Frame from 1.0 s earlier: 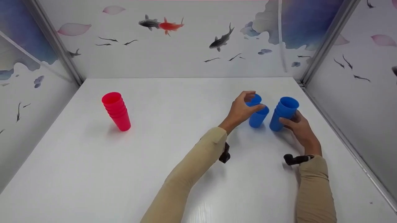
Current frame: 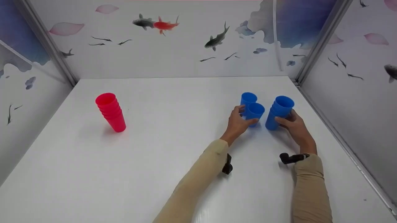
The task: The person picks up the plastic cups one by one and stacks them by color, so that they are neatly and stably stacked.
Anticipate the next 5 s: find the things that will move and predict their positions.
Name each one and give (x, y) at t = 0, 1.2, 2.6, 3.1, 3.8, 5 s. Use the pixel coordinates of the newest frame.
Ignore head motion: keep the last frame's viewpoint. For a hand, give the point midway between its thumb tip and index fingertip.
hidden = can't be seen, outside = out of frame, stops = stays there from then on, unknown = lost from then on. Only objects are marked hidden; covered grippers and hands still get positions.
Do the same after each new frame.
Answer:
blue plastic cup: (254, 115) (254, 109) (289, 92) (285, 103) stops
left hand: (253, 112) (257, 105) (291, 88) (269, 85) (250, 97) (256, 91)

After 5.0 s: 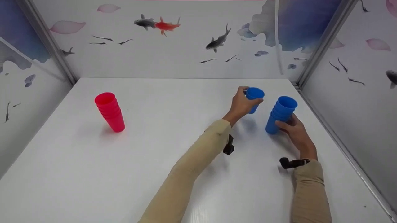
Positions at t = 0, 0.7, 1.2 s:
blue plastic cup: (253, 100) (287, 81) (290, 93)
left hand: (256, 94) (290, 76) (293, 88)

